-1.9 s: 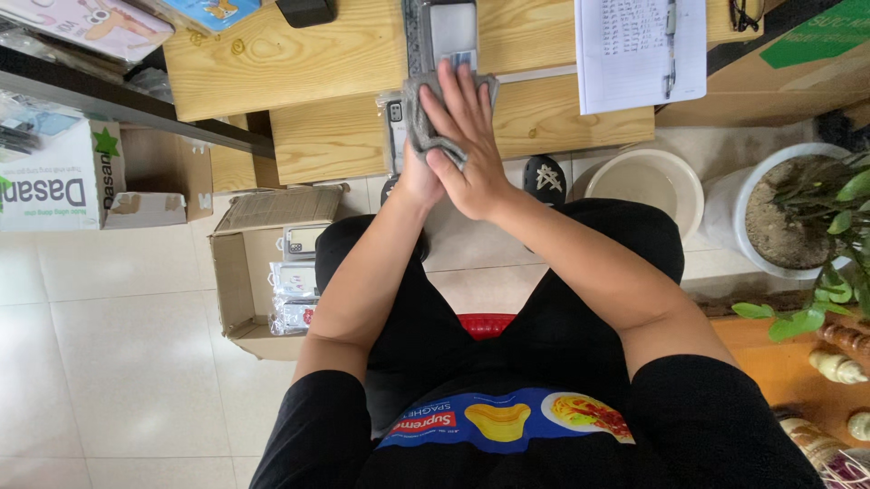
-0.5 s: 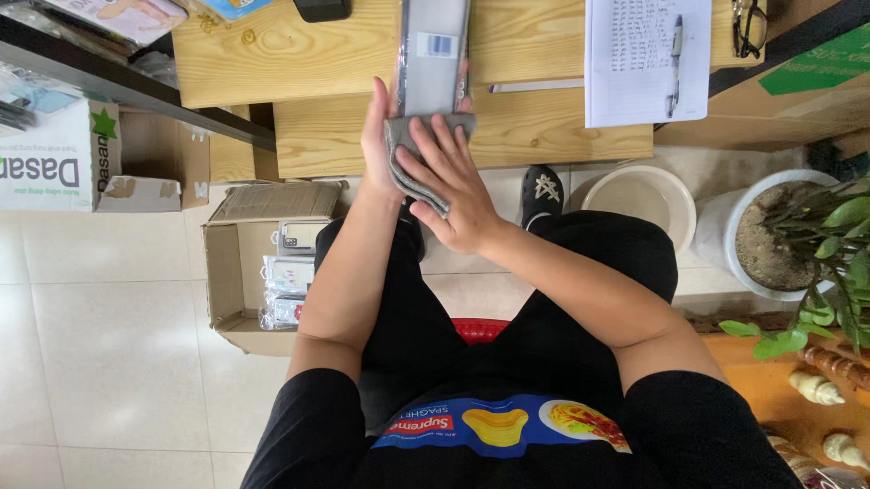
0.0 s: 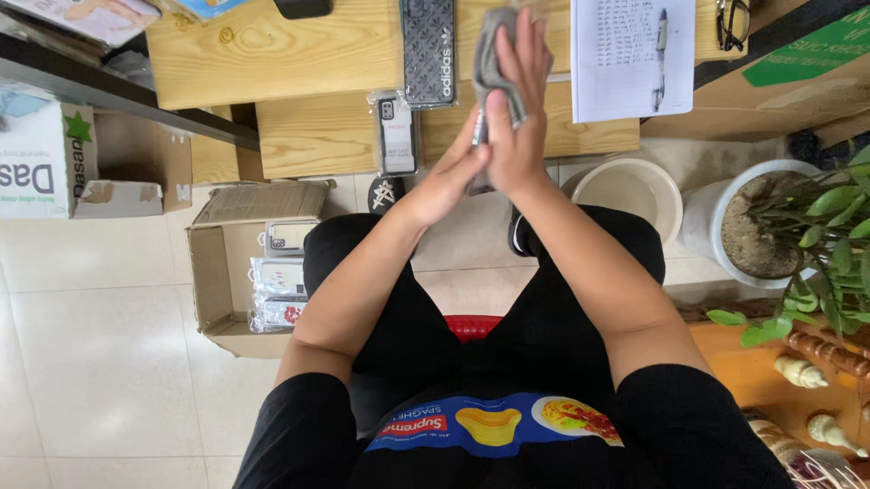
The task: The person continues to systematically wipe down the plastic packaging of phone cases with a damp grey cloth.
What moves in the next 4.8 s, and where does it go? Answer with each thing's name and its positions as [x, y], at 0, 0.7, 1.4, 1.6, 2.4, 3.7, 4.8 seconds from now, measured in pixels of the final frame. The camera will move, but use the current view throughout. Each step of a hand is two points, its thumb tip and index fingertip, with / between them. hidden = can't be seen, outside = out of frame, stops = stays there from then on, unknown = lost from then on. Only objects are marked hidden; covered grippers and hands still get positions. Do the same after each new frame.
grey cloth: [495, 65] [558, 35] [510, 57] [415, 144] [529, 40] [474, 90] [432, 145]
black phone case in clear plastic packaging: [481, 125] [472, 115] [412, 74] [399, 70] [506, 137] [464, 148] [393, 85]
left hand: [490, 151]/[498, 92] [460, 166]/[459, 74] [384, 83]/[382, 39] [356, 74]/[425, 58] [495, 152]/[503, 105] [455, 123]/[482, 98] [376, 92]/[376, 46]
right hand: [502, 96]/[507, 36] [559, 75]/[566, 12] [510, 96]/[507, 47] [393, 201]/[382, 152] [531, 55]/[526, 12] [475, 109]/[481, 48] [422, 177]/[434, 123]

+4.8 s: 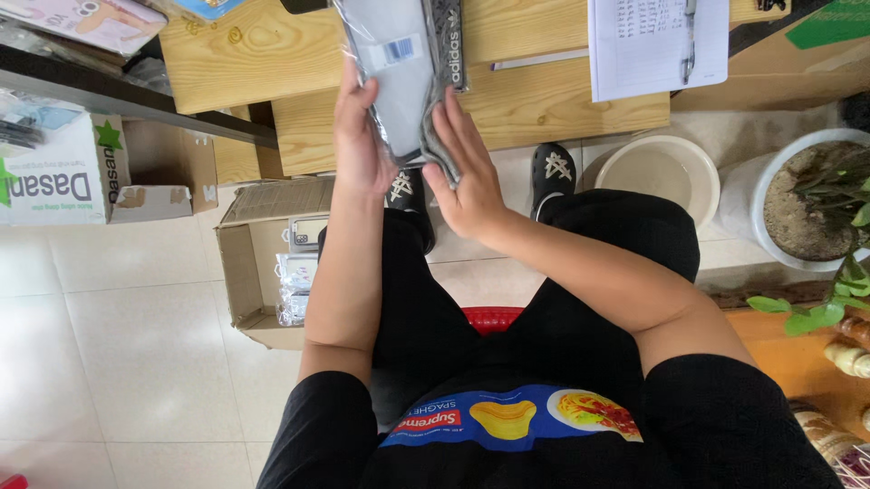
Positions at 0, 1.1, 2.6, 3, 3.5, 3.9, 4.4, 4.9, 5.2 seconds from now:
grey cloth: [438, 136] [416, 165] [515, 68] [460, 90] [491, 96] [481, 137] [592, 42] [584, 56] [580, 59]
black phone case in clear plastic packaging: [394, 76] [424, 85] [474, 96] [416, 37] [389, 40] [429, 62] [407, 60] [440, 37] [439, 28]
left hand: [376, 84]/[374, 36] [374, 70]/[412, 48] [475, 116]/[476, 113] [386, 81]/[407, 57] [403, 84]/[372, 48] [460, 94]/[463, 91] [405, 92]/[372, 41] [423, 43]/outside [476, 69]/[419, 13]
right hand: [429, 169]/[439, 113] [401, 215]/[393, 159] [518, 108]/[505, 23] [408, 167]/[395, 112] [536, 41]/[495, 58] [514, 73]/[486, 71] outside [661, 9]/outside [653, 8]/outside

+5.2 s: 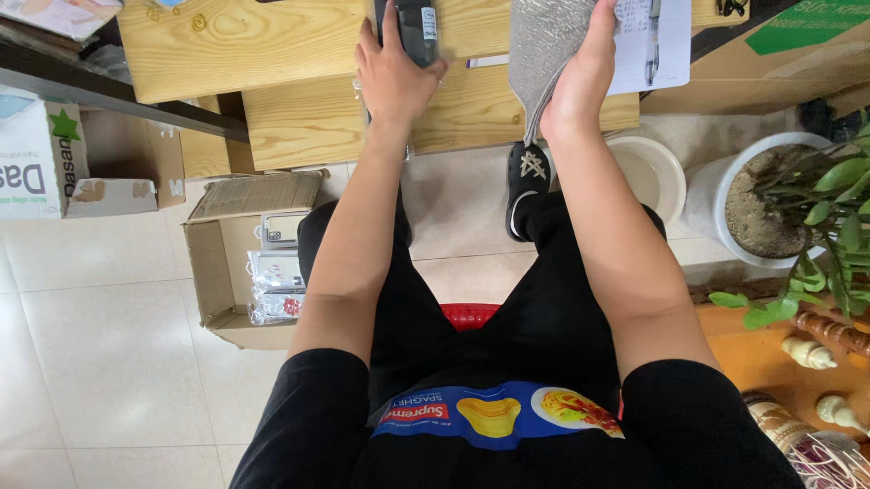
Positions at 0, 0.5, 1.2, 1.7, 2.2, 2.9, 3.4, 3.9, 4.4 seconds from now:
grey cloth: [546, 57] [540, 55] [431, 76] [435, 108] [453, 111] [504, 231] [468, 267] [468, 328] [450, 360]
left hand: [448, 65]/[389, 6] [441, 57]/[378, 5] [404, 53]/[404, 59] [378, 59]/[371, 98] [384, 56]/[372, 89] [431, 171]/[430, 170] [470, 288]/[475, 247] [465, 383]/[435, 341] [485, 403]/[468, 393]
right hand: [615, 8]/outside [601, 9]/[580, 1] [466, 48]/[456, 63] [476, 59]/[519, 87] [488, 95]/[481, 84] [515, 229]/[518, 217] [465, 281]/[465, 271] [509, 330]/[518, 296] [479, 347]/[489, 310]

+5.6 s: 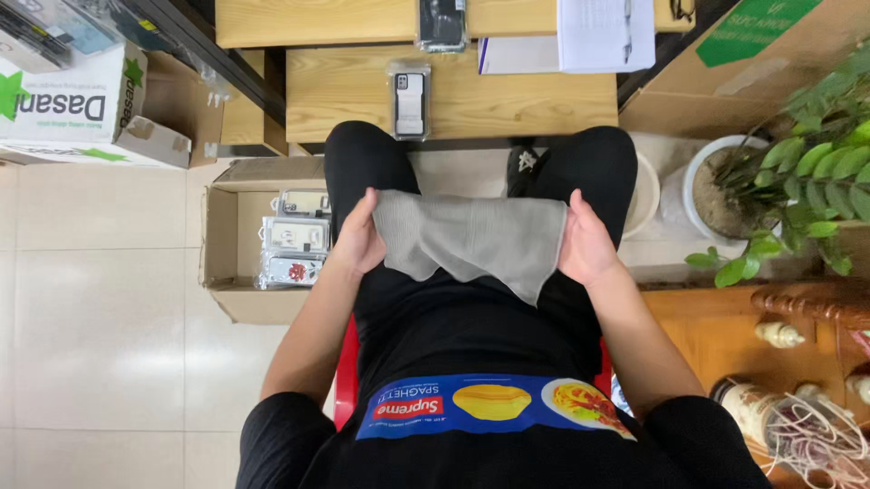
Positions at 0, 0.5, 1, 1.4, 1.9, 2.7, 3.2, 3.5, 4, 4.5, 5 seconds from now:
grey cloth: [469, 240] [486, 164] [458, 129] [512, 180] [506, 171] [504, 205] [428, 143] [430, 144] [450, 169] [467, 164] [462, 166]
left hand: [374, 191]/[408, 204] [375, 158]/[344, 121] [343, 124]/[329, 105] [511, 167]/[491, 165] [488, 179]/[476, 149] [520, 171]/[504, 176] [345, 98]/[332, 93] [318, 106]/[304, 108] [322, 150]/[301, 149] [347, 143]/[336, 143] [361, 127]/[353, 134]
right hand: [574, 198]/[532, 211] [612, 161]/[627, 128] [586, 117]/[589, 106] [495, 148]/[507, 142] [550, 174]/[563, 178] [482, 190]/[530, 185] [531, 181]/[534, 171] [554, 159]/[568, 147] [589, 181]/[616, 175] [592, 148]/[603, 148] [570, 143]/[587, 150]

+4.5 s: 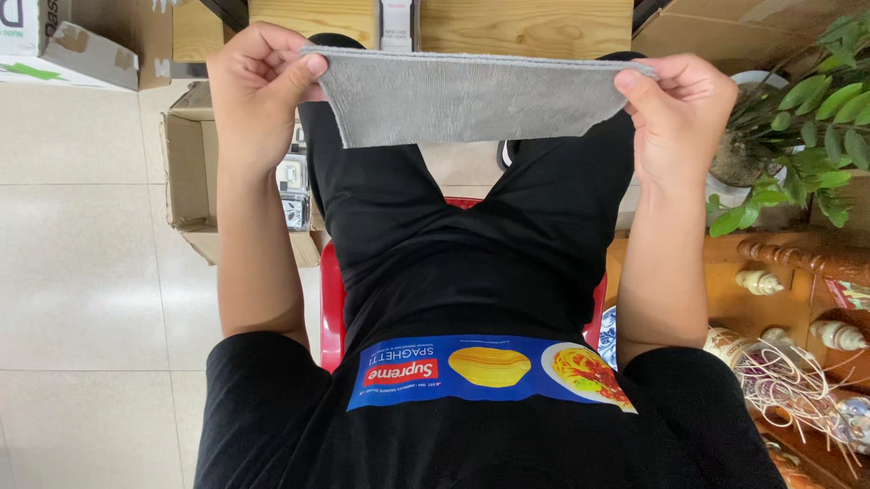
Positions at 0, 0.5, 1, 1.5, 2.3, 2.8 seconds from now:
grey cloth: [473, 95] [465, 97] [481, 131] [474, 123] [478, 129] [484, 135]
left hand: [325, 62]/[311, 61] [343, 41]/[332, 51] [474, 128]/[466, 122] [480, 145]/[472, 132] [478, 152]/[474, 139] [488, 161]/[481, 142]
right hand: [621, 79]/[634, 79] [594, 72]/[614, 82] [487, 137]/[496, 127] [481, 145]/[485, 135] [486, 149]/[488, 141] [484, 150]/[488, 147]

